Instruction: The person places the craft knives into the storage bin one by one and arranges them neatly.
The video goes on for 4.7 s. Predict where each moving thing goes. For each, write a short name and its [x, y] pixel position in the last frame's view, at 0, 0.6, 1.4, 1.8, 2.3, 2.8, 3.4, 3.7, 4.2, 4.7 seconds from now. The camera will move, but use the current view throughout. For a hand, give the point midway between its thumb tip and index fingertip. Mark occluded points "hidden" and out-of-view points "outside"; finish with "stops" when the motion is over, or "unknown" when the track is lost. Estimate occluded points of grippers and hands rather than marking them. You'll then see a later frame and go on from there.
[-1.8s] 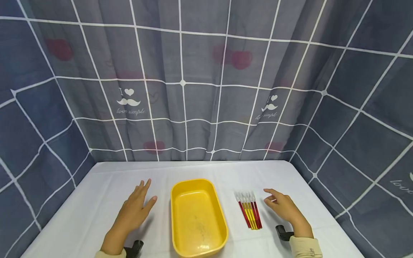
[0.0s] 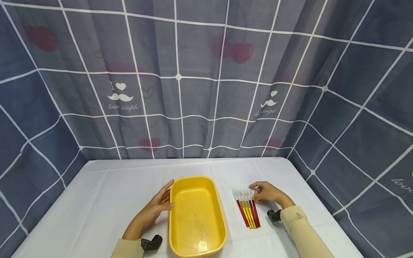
red craft knife: [255, 209] [255, 210] [256, 202] [251, 202] [244, 203] [237, 204] [228, 203] [223, 204] [217, 202] [210, 199]
right hand: [251, 197] [251, 197] [250, 190] [244, 188] [239, 188] [231, 188] [222, 187] [217, 187] [211, 186] [203, 183]

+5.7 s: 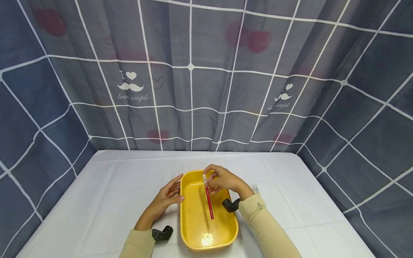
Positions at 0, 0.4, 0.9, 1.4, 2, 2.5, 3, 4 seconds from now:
red craft knife: [208, 197] [205, 199] [198, 201] [193, 204] [189, 208] stops
right hand: [203, 182] [199, 184] [192, 186] [187, 190] [184, 196] [183, 197] [185, 194] [193, 188]

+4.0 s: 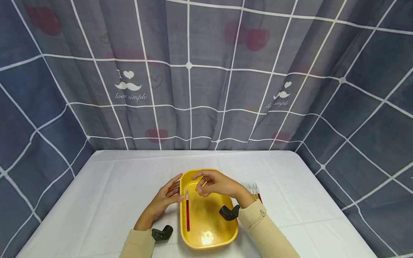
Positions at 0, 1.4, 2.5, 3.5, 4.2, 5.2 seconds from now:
right hand: [193, 188] [223, 182] [248, 174] [256, 182] [256, 186] [258, 189]

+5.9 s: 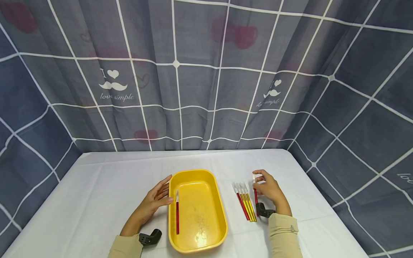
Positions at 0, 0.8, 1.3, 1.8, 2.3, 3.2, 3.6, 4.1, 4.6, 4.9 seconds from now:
red craft knife: [256, 195] [249, 190] [243, 190] [237, 190] [231, 191] [214, 200] [208, 202] [198, 204] [189, 205] [187, 206]
right hand: [252, 181] [247, 174] [240, 174] [234, 173] [226, 174] [208, 183] [200, 186] [190, 188] [184, 190] [182, 191]

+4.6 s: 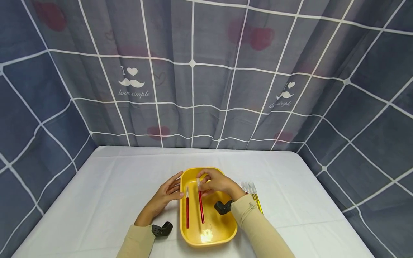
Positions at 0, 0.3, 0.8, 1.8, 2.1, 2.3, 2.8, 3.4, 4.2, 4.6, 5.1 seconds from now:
red craft knife: [201, 201] [198, 202] [193, 204] [191, 206] stops
right hand: [195, 186] [193, 187] [189, 190] [187, 194] [186, 193] [187, 191] [190, 188] [195, 182] [201, 186] [209, 187] [221, 187]

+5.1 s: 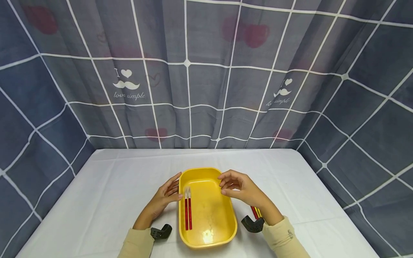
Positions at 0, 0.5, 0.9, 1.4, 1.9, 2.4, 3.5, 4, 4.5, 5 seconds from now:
right hand: [218, 188] [230, 184] [239, 182] [247, 180] [249, 180] [252, 183] [252, 188] [252, 188] [253, 185] [255, 181]

